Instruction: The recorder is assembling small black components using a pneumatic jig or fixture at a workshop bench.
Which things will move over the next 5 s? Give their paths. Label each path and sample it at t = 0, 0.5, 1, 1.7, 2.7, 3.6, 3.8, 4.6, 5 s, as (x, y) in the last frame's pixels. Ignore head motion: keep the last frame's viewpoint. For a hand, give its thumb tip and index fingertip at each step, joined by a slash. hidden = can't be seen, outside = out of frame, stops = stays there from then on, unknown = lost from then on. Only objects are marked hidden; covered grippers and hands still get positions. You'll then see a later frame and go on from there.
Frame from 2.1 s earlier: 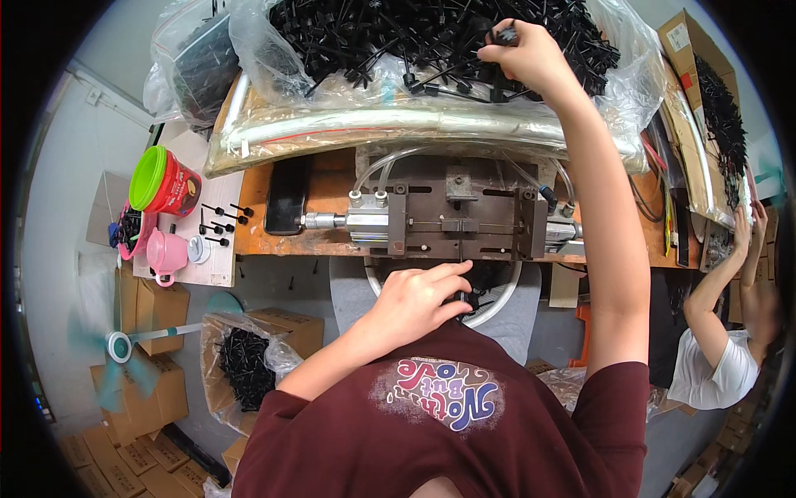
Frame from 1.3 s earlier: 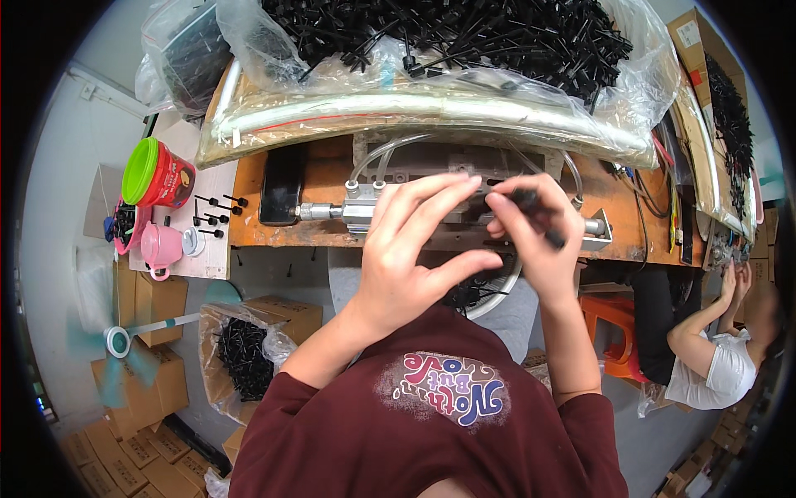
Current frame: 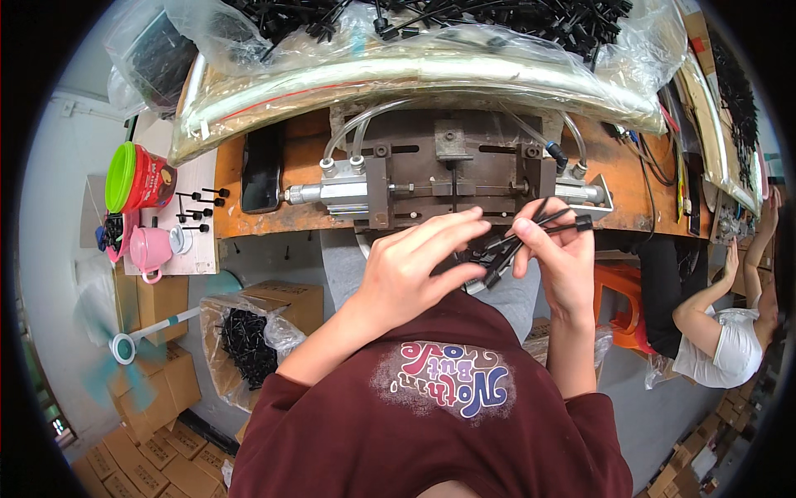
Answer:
bunch of black plastic pins: (529, 239) (537, 232) (538, 240) (532, 231) (548, 255) (563, 245) (578, 244) (591, 247) (553, 240)
black plastic pin: hidden hidden hidden (487, 245) (454, 179) (469, 227) hidden hidden hidden
left hand: (478, 272)/(482, 228) (454, 261)/(457, 238) (457, 244)/(457, 226) (469, 282)/(477, 257) (454, 241)/(452, 225) (465, 282)/(468, 266) (451, 268)/(452, 250) (452, 254)/(450, 236) (458, 243)/(453, 228)
right hand: (519, 223)/(520, 220) (512, 229)/(519, 215) (525, 245)/(524, 235) (520, 228)/(509, 212) (515, 267)/(528, 270) (603, 239)/(527, 231) (627, 244)/(546, 219) (560, 267)/(584, 235) (515, 270)/(537, 239)

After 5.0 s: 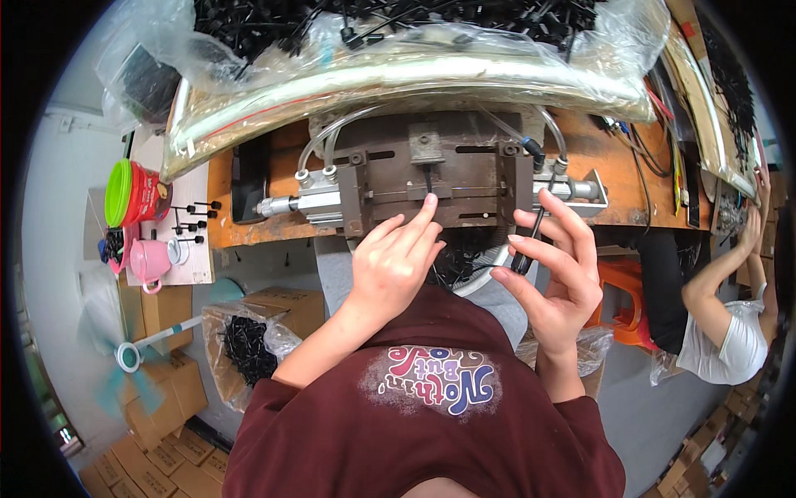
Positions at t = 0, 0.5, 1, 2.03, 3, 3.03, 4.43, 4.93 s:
bunch of black plastic pins: (530, 239) (472, 218) (432, 199) hidden hidden hidden hidden hidden
black plastic pin: hidden hidden hidden (441, 262) hidden hidden (423, 165) (433, 180)
left hand: (439, 245)/(432, 231) (438, 242)/(433, 227) (420, 264)/(414, 242) (425, 297)/(433, 265) (222, 113)/(222, 90) (264, 123)/(261, 100) (425, 247)/(426, 224) (435, 248)/(437, 231)
right hand: (492, 271)/(512, 239) (456, 257)/(455, 231) (446, 247)/(440, 228) (454, 204)/(435, 204) (517, 245)/(508, 235) (511, 245)/(501, 235) (433, 7)/outside (449, 21)/(435, 3)

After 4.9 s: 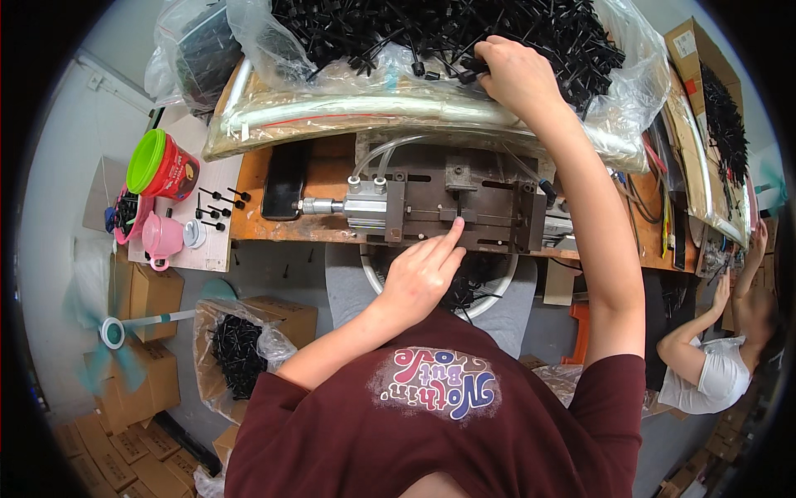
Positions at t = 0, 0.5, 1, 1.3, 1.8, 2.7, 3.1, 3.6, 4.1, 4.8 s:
bunch of black plastic pins: (476, 66) (529, 27) (525, 68) (508, 196) (549, 225) (534, 249) (542, 261) (511, 269) (524, 272) (505, 279)
black plastic pin: (459, 207) (461, 200) (461, 223) hidden hidden hidden hidden hidden hidden hidden
black plastic pin: hidden hidden hidden (459, 232) (460, 208) (459, 235) hidden hidden hidden hidden
black plastic pin: hidden hidden hidden hidden hidden (482, 291) (459, 209) (458, 219) hidden hidden
left hand: (452, 267)/(458, 251) (454, 262)/(457, 248) (459, 281)/(460, 257) (450, 253)/(456, 213) (454, 267)/(456, 252) (462, 289)/(466, 269) (454, 266)/(455, 253) (476, 291)/(482, 259) (453, 267)/(456, 250) (453, 277)/(452, 240)
right hand: (492, 73)/(484, 54) (499, 35)/(500, 24) (535, 51)/(527, 49) (514, 177)/(504, 174) (549, 211)/(537, 207) (497, 247)/(497, 240) (510, 261)/(507, 244) (497, 276)/(497, 253) (526, 257)/(516, 231) (499, 268)/(502, 255)

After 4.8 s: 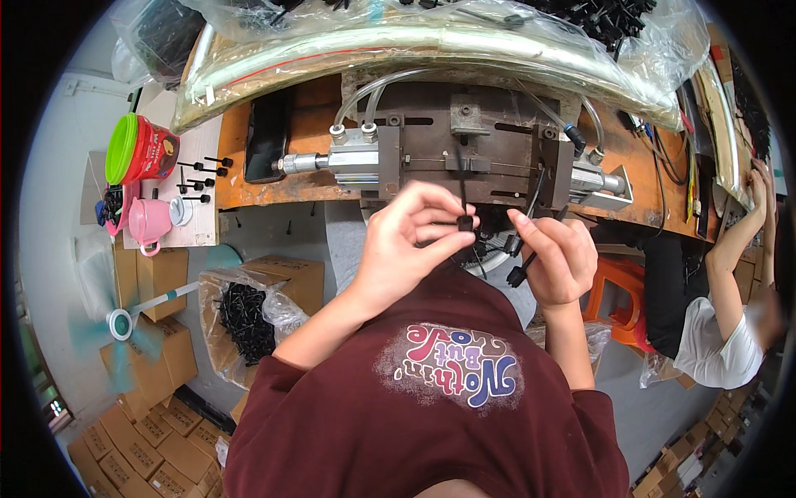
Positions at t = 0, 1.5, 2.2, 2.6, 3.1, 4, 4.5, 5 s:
bunch of black plastic pins: (525, 243) (528, 221) hidden hidden hidden hidden hidden hidden
black plastic pin: (463, 193) (469, 155) hidden hidden hidden hidden hidden hidden
black plastic pin: hidden hidden (419, 199) (445, 203) (473, 229) (494, 245) (488, 246) (494, 234)
left hand: (463, 239)/(460, 196) (459, 218)/(465, 200) (405, 216)/(424, 232) (430, 224)/(454, 240) (458, 251)/(466, 275) (470, 268)/(477, 297) (469, 268)/(474, 297) (471, 274)/(483, 231)
right hand: (517, 228)/(521, 214) (518, 233)/(532, 213) (475, 218)/(471, 203) (466, 212)/(469, 199) (485, 199)/(476, 199) (523, 201)/(498, 219) (509, 213)/(488, 225) (528, 194)/(510, 195)

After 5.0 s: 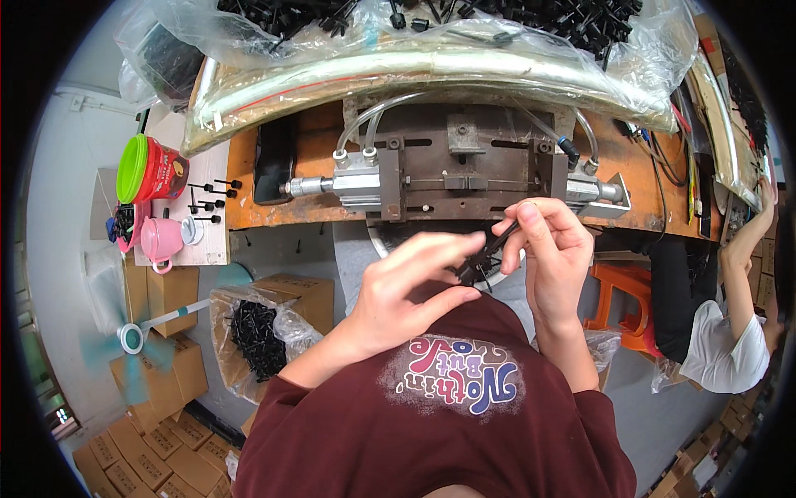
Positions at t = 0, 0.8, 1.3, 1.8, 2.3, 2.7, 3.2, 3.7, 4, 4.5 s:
bunch of black plastic pins: hidden hidden hidden (556, 31) outside outside (516, 194) (550, 216) (552, 245) (527, 252)
black plastic pin: (493, 249) (483, 234) (464, 174) (468, 167) (467, 168) (470, 194) hidden hidden hidden hidden
black plastic pin: hidden hidden hidden hidden hidden hidden hidden (460, 190) (469, 170) (468, 181)
left hand: (472, 288)/(481, 246) (471, 286)/(474, 264) (467, 245)/(464, 228) (466, 235)/(469, 219) (466, 233)/(468, 217) (469, 264)/(470, 247) (490, 233)/(481, 171) (461, 250)/(464, 229) (466, 234)/(469, 217) (494, 255)/(488, 223)
right hand: (524, 209)/(507, 210) (486, 215)/(488, 181) (593, 32)/outside (569, 44)/(552, 11) (573, 7)/outside outside (526, 188)/(518, 149) (542, 210)/(544, 181) (543, 221)/(554, 197) (535, 238)/(528, 205)

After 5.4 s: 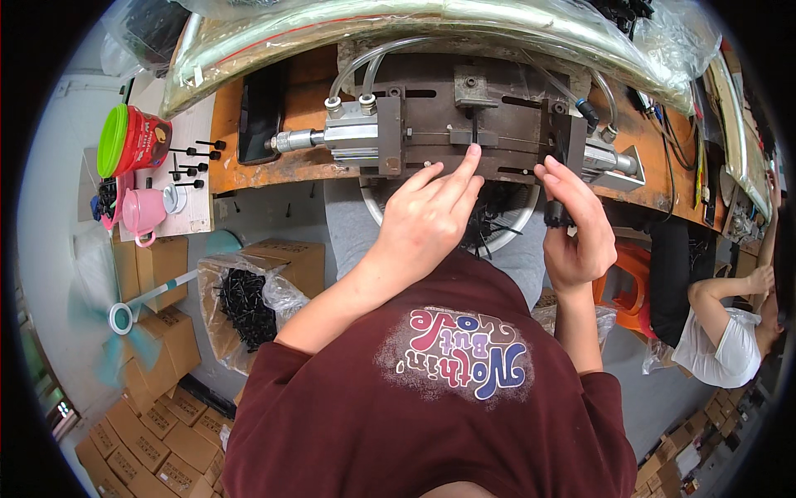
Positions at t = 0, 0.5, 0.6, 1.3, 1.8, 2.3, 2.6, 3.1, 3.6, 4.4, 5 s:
bunch of black plastic pins: (556, 209) (541, 203) (538, 203) (570, 179) (507, 159) (471, 127) (476, 132) hidden hidden hidden hidden
bunch of black plastic pins: hidden hidden hidden hidden hidden hidden hidden outside outside (536, 52) (453, 133)
black plastic pin: hidden hidden hidden (477, 125) (471, 165) hidden hidden hidden hidden hidden hidden
black plastic pin: hidden hidden hidden hidden hidden outside (454, 15) (468, 127) (469, 124) hidden hidden
left hand: (469, 199)/(474, 180) (486, 213)/(493, 184) (503, 234)/(516, 199) (469, 193)/(476, 175) (434, 39)/(442, 16) outside (460, 67)/(461, 29) (465, 208)/(466, 187) (470, 196)/(473, 178) (501, 243)/(514, 190) (467, 128)/(495, 150)
right hand: (556, 201)/(553, 173) (549, 210)/(540, 180) (533, 209)/(528, 182) (542, 192)/(569, 151) (499, 205)/(505, 188) (483, 197)/(482, 185) (520, 135)/(534, 117) (592, 11)/outside outside (647, 17)/outside (503, 211)/(493, 181)

